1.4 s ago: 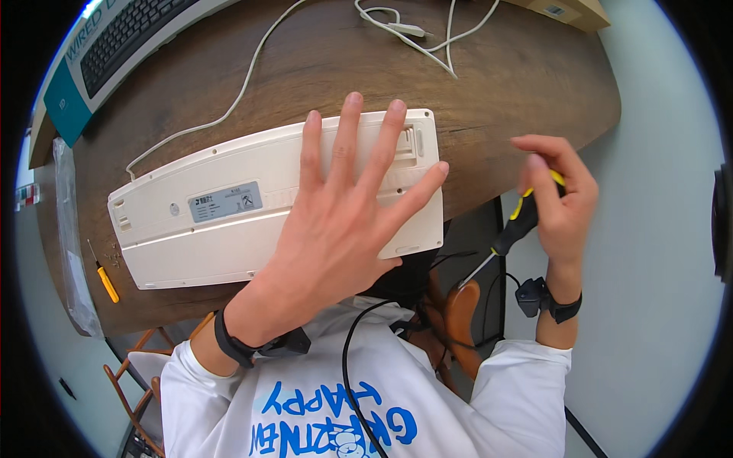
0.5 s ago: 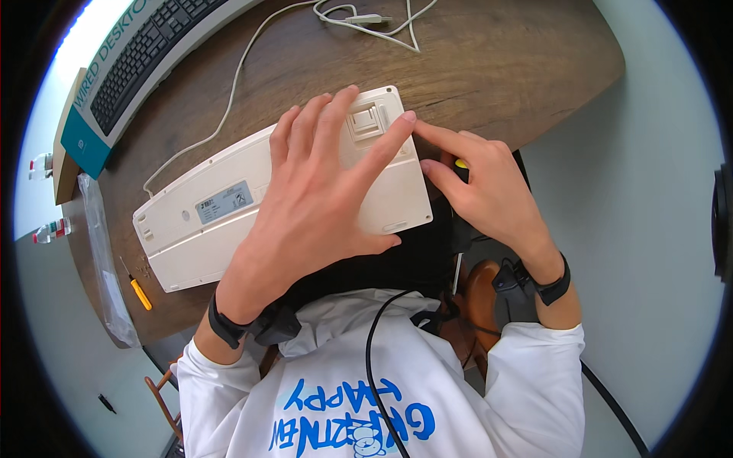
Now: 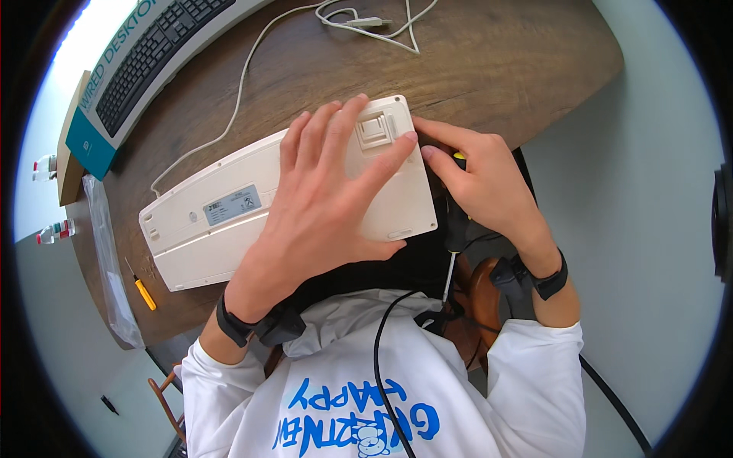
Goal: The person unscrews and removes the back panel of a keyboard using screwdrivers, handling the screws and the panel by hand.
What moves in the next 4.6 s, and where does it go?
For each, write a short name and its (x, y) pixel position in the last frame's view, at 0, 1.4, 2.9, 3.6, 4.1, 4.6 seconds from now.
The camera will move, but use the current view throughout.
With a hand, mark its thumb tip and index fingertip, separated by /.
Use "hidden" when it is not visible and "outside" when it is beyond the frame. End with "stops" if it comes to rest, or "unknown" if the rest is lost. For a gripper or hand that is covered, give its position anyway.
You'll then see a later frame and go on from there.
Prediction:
large black and yellow screwdriver: (456, 232) (473, 240) (476, 201) (554, 55) (550, 61) (542, 61)
left hand: (376, 233)/(413, 139) (303, 200)/(287, 146) (405, 183)/(399, 115) (411, 179)/(404, 111) unknown
right hand: (430, 154)/(410, 120) (455, 166)/(451, 129) (436, 207)/(439, 150) unknown

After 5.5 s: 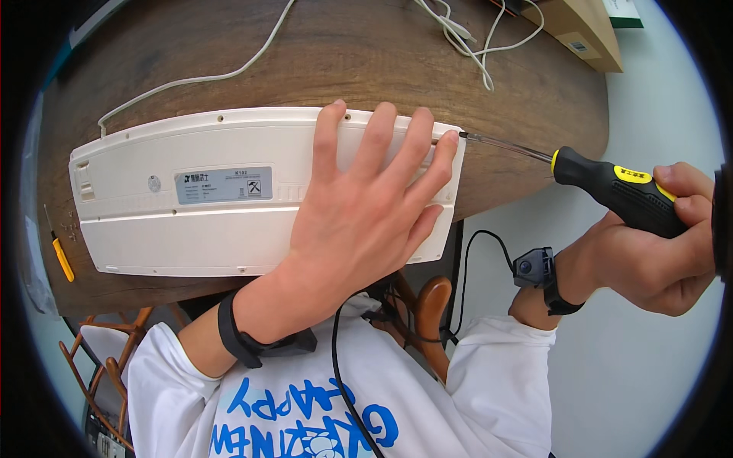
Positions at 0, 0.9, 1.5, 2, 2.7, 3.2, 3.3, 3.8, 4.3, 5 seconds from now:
white keyboard with back panel: (273, 192) (267, 186) (260, 180) (265, 188) (269, 187) stops
large black and yellow screwdriver: (584, 173) (586, 154) (574, 162) (573, 153) (580, 171) (587, 168) (579, 170) (580, 176) (585, 162) (580, 177)
left hand: (420, 204)/(445, 142) (420, 201)/(450, 138) (197, 214)/(216, 149) (179, 226)/(272, 194) (180, 221)/(269, 193) unknown

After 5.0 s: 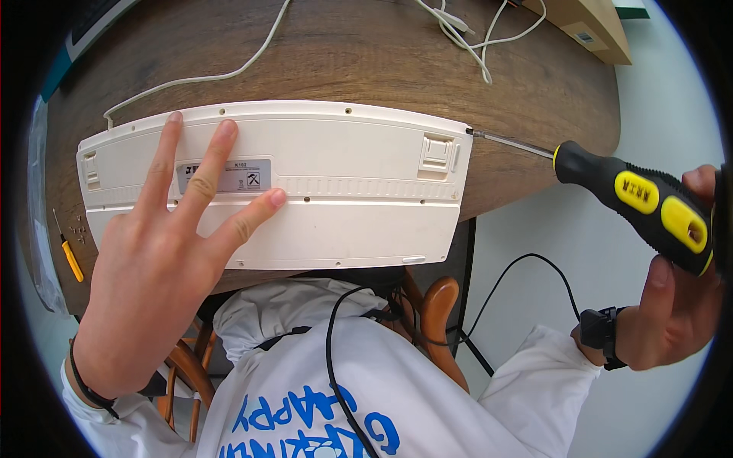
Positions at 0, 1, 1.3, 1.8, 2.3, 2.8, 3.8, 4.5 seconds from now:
white keyboard with back panel: (273, 188) (272, 183) (255, 179) (228, 164) (228, 164) (228, 164) (236, 161) (252, 142)
large black and yellow screwdriver: (590, 171) (636, 182) (638, 187) (516, 193) (526, 164) (538, 127) (505, 84) (512, 121)
small metal screw: (470, 131) (487, 103) (438, 73) (288, 154) hidden hidden hidden hidden
left hand: (186, 231)/(253, 193) (182, 223)/(257, 189) (191, 229)/(264, 173) (195, 247)/(159, 151) (81, 232)/(79, 220) (75, 206)/(73, 196) (119, 215)/(89, 183) (125, 231)/(94, 193)

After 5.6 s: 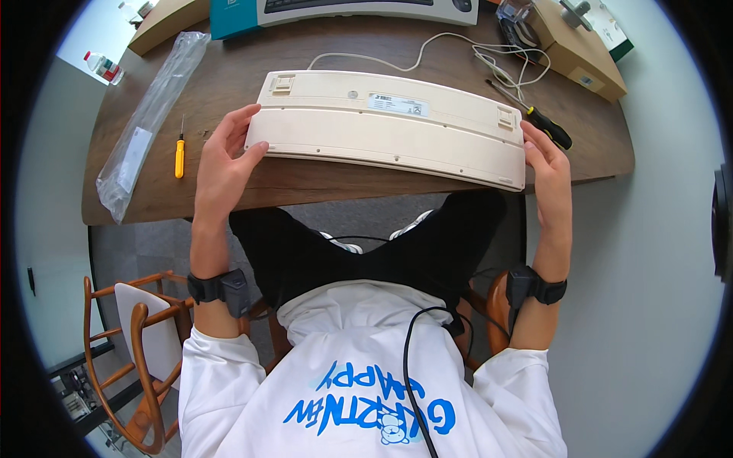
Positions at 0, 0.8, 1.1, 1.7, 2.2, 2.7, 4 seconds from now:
white keyboard with back panel: (389, 126) (389, 126) (394, 124) (395, 122) (393, 118) (396, 118) (404, 119)
left hand: (264, 144)/(259, 107) (272, 157)/(264, 112) (275, 160)/(266, 109) (278, 155)/(268, 106) (272, 141)/(264, 105) stops
right hand: (527, 142)/(521, 124) (539, 143)/(532, 120) (536, 143)/(537, 118) (528, 143)/(534, 118) (520, 144)/(527, 121) (525, 144)/(528, 120) (525, 145)/(534, 124)

